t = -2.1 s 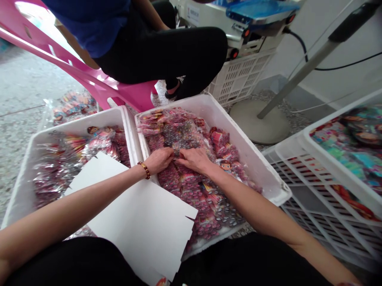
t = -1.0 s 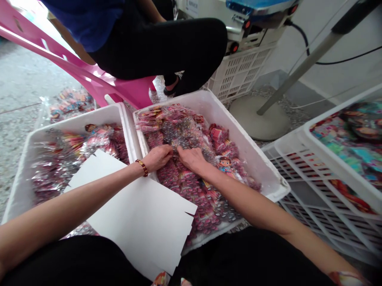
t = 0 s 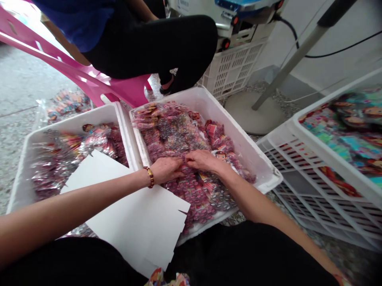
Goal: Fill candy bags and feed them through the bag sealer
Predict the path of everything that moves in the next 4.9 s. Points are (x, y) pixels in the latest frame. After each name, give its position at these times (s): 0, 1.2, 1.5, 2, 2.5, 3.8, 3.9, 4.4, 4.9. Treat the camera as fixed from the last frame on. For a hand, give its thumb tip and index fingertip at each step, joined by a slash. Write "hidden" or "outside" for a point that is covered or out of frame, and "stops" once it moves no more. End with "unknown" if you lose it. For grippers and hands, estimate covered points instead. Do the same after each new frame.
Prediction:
white cardboard sheet: (130, 211) (130, 211) (130, 211) (130, 211) (130, 211) (129, 211) (129, 214) (125, 216) (121, 218)
left hand: (182, 173)/(179, 169) (177, 167)/(178, 170) (177, 166)/(176, 170) (179, 170)/(175, 171) (181, 173)/(177, 171) (167, 204)/(164, 206) (165, 209)/(168, 208) (165, 190)/(162, 195) (172, 205)/(169, 205)
right hand: (189, 164)/(188, 165) (181, 166)/(182, 164) (182, 164)/(182, 163) (208, 171)/(208, 174) (207, 178)/(207, 177) (210, 188)/(212, 189) (210, 188)/(212, 189) (187, 188)/(187, 188) (182, 210)/(185, 210)

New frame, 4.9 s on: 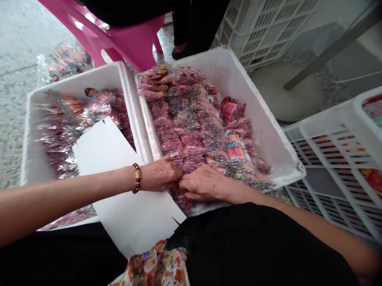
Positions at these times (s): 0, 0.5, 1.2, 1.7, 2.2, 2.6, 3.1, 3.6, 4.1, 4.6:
left hand: (176, 184)/(173, 184) (179, 191)/(175, 192) (183, 191)/(177, 194) (178, 191)/(175, 195) (176, 189)/(175, 193) (176, 188)/(174, 192) (176, 181)/(176, 186) (172, 159)/(169, 162) (180, 178)/(175, 176) (188, 191)/(186, 191)
right hand: (186, 190)/(189, 191) (187, 188)/(188, 187) (192, 192)/(193, 192) (187, 193)/(190, 189) (188, 192)/(190, 188) (186, 187)/(189, 185) (185, 191)/(189, 186) (186, 184)/(187, 182) (189, 178)/(192, 177) (222, 180)/(224, 181)

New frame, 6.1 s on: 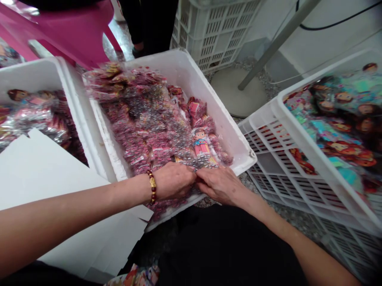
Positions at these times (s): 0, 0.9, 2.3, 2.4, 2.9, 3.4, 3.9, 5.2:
left hand: (188, 183)/(187, 184) (186, 180)/(186, 184) (193, 179)/(189, 182) (192, 178)/(188, 182) (192, 180)/(189, 181) (194, 181)/(193, 183) (195, 182)/(193, 183) (196, 187)/(193, 185)
right hand: (199, 182)/(201, 182) (194, 178)/(196, 176) (206, 187)/(209, 187) (206, 189)/(207, 187) (207, 178)/(211, 183) (207, 181)/(209, 181) (206, 185)/(207, 181) (231, 178)/(230, 179)

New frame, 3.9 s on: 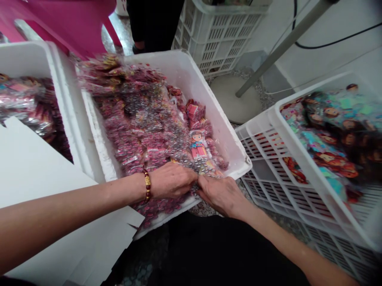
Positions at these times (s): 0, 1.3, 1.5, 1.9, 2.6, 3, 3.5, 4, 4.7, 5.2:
left hand: (190, 185)/(188, 187) (192, 192)/(188, 189) (201, 198)/(193, 189) (213, 181)/(209, 180) (210, 173)/(207, 176) (211, 171)/(205, 176) (209, 172)/(204, 176) (210, 181)/(205, 182) (193, 159)/(197, 159) (200, 157)/(204, 153)
right hand: (202, 189)/(203, 185) (228, 183)/(227, 184) (227, 183)/(224, 179) (227, 182)/(226, 184) (226, 181)/(227, 179) (220, 178)/(221, 175) (214, 175)/(213, 170) (234, 173)/(234, 176) (232, 163)/(228, 165) (236, 154)/(231, 156)

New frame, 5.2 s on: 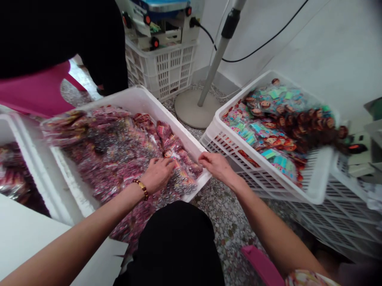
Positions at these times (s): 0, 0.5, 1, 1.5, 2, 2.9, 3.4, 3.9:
left hand: (173, 172)/(176, 167) (171, 174)/(178, 168) (159, 169)/(168, 162) (169, 165)/(172, 165) (179, 170)/(170, 171) (178, 176)/(172, 173) (177, 173)/(172, 173) (179, 185)/(174, 172)
right hand: (201, 161)/(198, 163) (191, 165)/(187, 167) (179, 165)/(172, 164) (183, 166)/(179, 167) (188, 176)/(186, 178) (186, 174)/(186, 177) (182, 179)/(183, 178) (182, 180)/(185, 179)

